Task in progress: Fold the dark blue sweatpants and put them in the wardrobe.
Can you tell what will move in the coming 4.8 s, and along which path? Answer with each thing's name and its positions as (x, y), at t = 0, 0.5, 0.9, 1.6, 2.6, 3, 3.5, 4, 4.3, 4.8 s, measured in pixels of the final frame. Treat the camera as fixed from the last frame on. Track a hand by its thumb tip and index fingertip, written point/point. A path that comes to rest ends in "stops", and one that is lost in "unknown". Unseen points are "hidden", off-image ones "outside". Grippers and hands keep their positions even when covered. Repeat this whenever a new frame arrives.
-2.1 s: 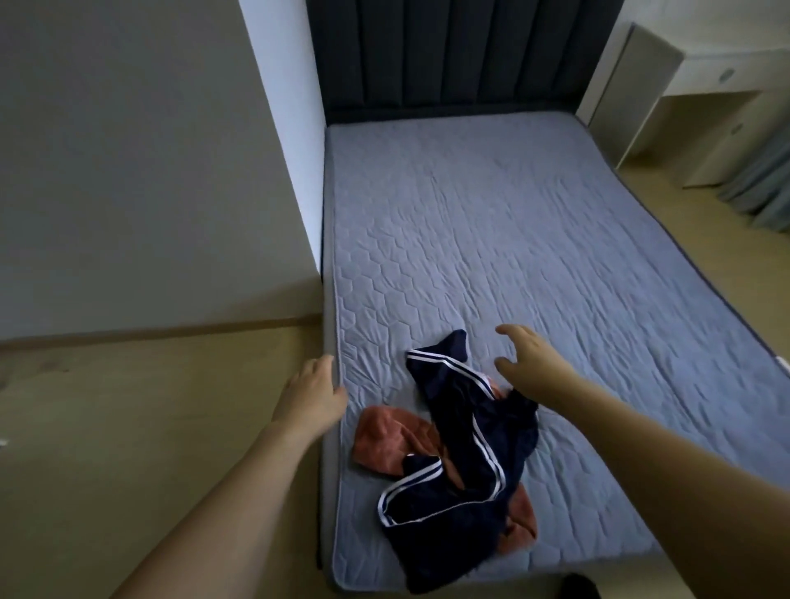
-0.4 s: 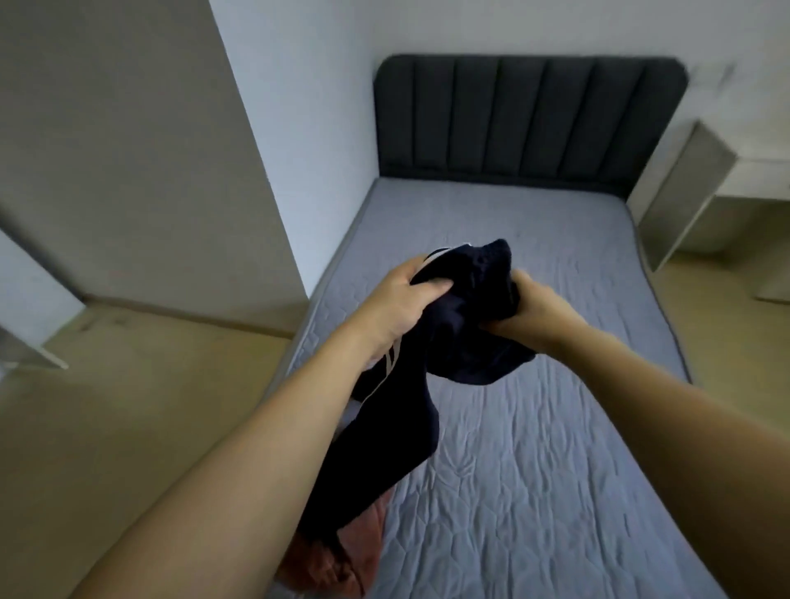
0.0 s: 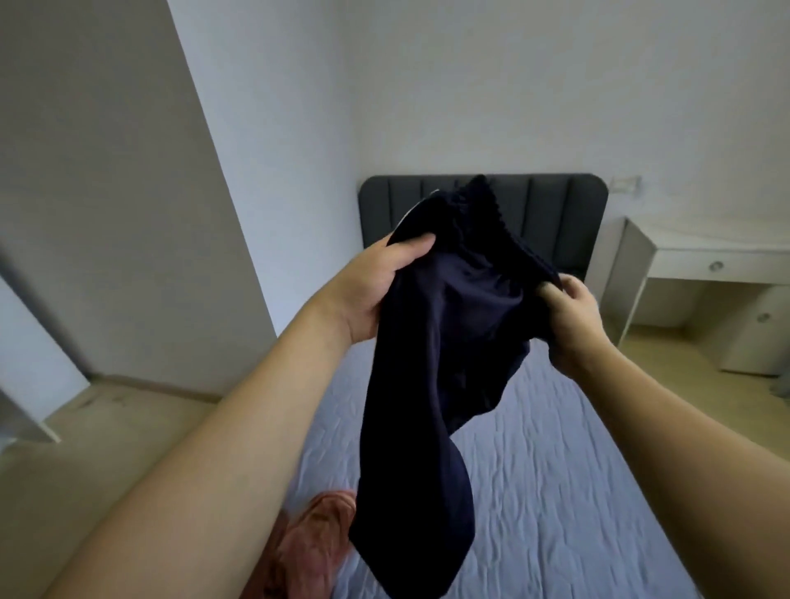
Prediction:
dark blue sweatpants with white stripes: (426, 371) (529, 449) (508, 519) (510, 496) (505, 497) (499, 517) (486, 533) outside (574, 596) (573, 592)
left hand: (432, 244)/(450, 244) (462, 295)/(471, 318) (470, 444)/(469, 455) (474, 448)/(469, 438) (482, 549)/(489, 557) outside outside outside outside outside
right hand: (531, 288)/(531, 284) (573, 320)/(587, 328) (536, 443)/(549, 435) (523, 456)/(527, 441) (510, 533)/(516, 506) (485, 572)/(496, 560) (501, 593)/(511, 584) outside outside outside

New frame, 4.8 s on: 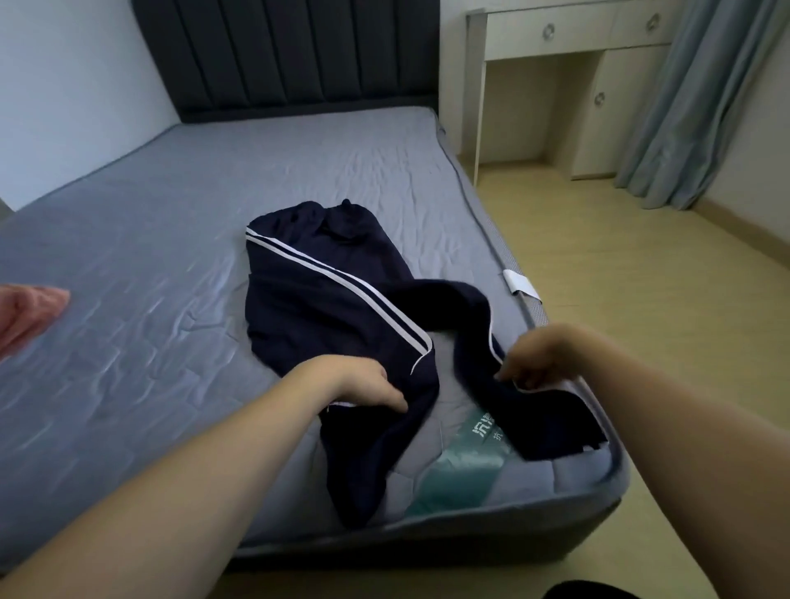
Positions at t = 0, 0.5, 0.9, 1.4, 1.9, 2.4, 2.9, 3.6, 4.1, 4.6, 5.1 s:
dark blue sweatpants with white stripes: (364, 331) (441, 350) (465, 348) (436, 310) (445, 336) (377, 314) (351, 279) (347, 283) (248, 322) (243, 311) (240, 286)
left hand: (404, 405)/(383, 405) (500, 300)/(503, 289) (528, 308)/(535, 307) (567, 335)/(575, 335) (430, 292)/(434, 279) (285, 230)/(292, 216) (318, 200)/(318, 196) (300, 215)/(293, 214) (153, 297)/(141, 297) (141, 290)/(135, 295) (135, 266)/(111, 263)
right hand: (501, 377)/(514, 372) (599, 387)/(605, 391) (611, 328)/(609, 346) (633, 411)/(630, 421) (519, 299)/(514, 294) (353, 248)/(366, 249) (382, 231)/(386, 236) (361, 245)/(352, 236) (268, 293)/(280, 289) (285, 268)/(289, 269) (249, 245)/(267, 245)

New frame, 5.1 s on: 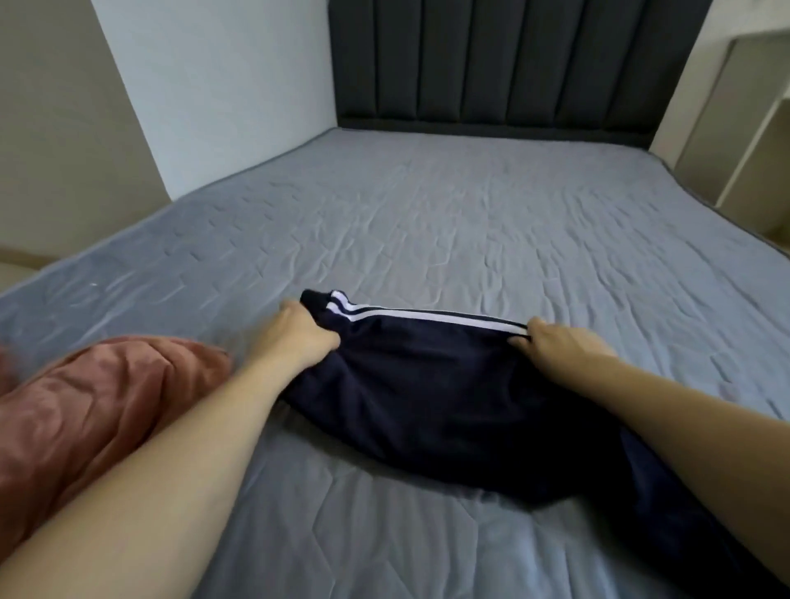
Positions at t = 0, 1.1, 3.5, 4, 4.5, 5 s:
dark blue sweatpants with white stripes: (494, 414) (728, 504) outside outside outside (781, 522)
left hand: (334, 337)/(296, 321) (511, 476)/(504, 449) (744, 484)/(731, 445) (706, 472)/(694, 474) (593, 462)/(609, 448) (527, 514)/(551, 523)
right hand: (512, 338)/(536, 342) outside unknown

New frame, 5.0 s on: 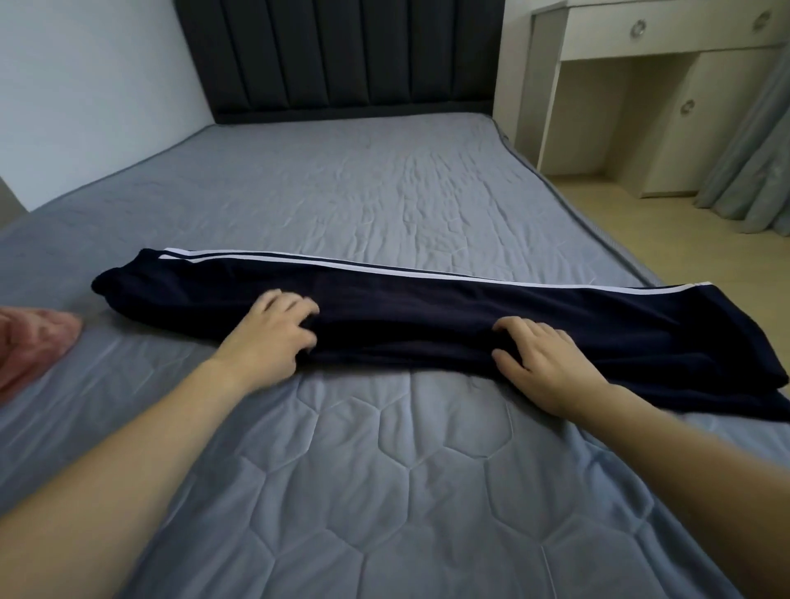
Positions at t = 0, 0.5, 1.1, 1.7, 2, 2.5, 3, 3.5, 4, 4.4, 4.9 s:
dark blue sweatpants with white stripes: (413, 321) (434, 329) (441, 332) (499, 339) (512, 339) (404, 320) (244, 303) (278, 319) (274, 312) (388, 364) (285, 330)
left hand: (279, 357)/(296, 360) (376, 325)/(391, 322) (615, 415)/(591, 359) (735, 401)/(729, 385) (732, 435)/(706, 399) (488, 285)/(484, 278) (127, 254)/(136, 254) (140, 300)/(103, 292) (321, 380)/(316, 369) (470, 433)/(464, 444) (186, 299)/(203, 298)
right hand: (495, 351)/(492, 325) (609, 344)/(587, 332) (700, 331)/(713, 344) (701, 307)/(691, 320) (686, 316)/(682, 320) (555, 205)/(566, 210) (171, 171)/(168, 180) (347, 272)/(380, 273) (367, 275)/(374, 276) (513, 300)/(514, 302) (287, 219)/(284, 222)

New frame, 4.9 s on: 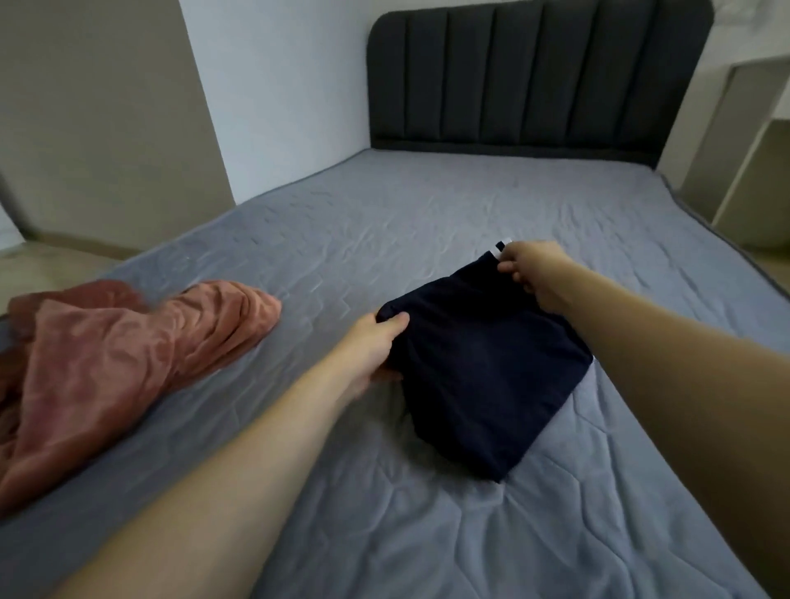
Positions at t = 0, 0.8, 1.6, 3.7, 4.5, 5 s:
dark blue sweatpants with white stripes: (484, 364) (373, 250) hidden outside outside outside
left hand: (406, 314)/(415, 315) (287, 179)/(306, 207) unknown
right hand: (505, 258)/(504, 260) (370, 156)/(381, 214) unknown

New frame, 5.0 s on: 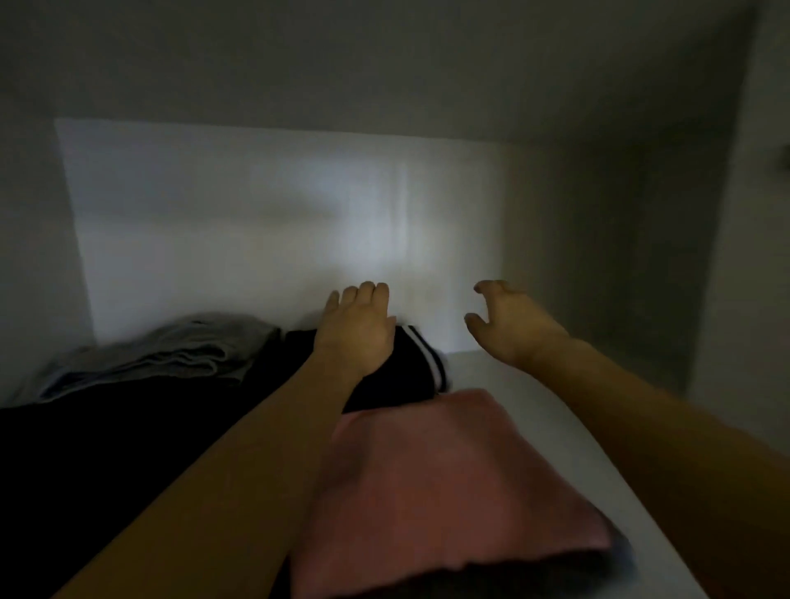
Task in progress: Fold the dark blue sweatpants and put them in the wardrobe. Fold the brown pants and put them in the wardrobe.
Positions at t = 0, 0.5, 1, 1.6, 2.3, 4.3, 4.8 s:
left hand: (390, 314)/(380, 286) (697, 415)/(653, 337) unknown
right hand: (468, 311)/(478, 281) outside unknown

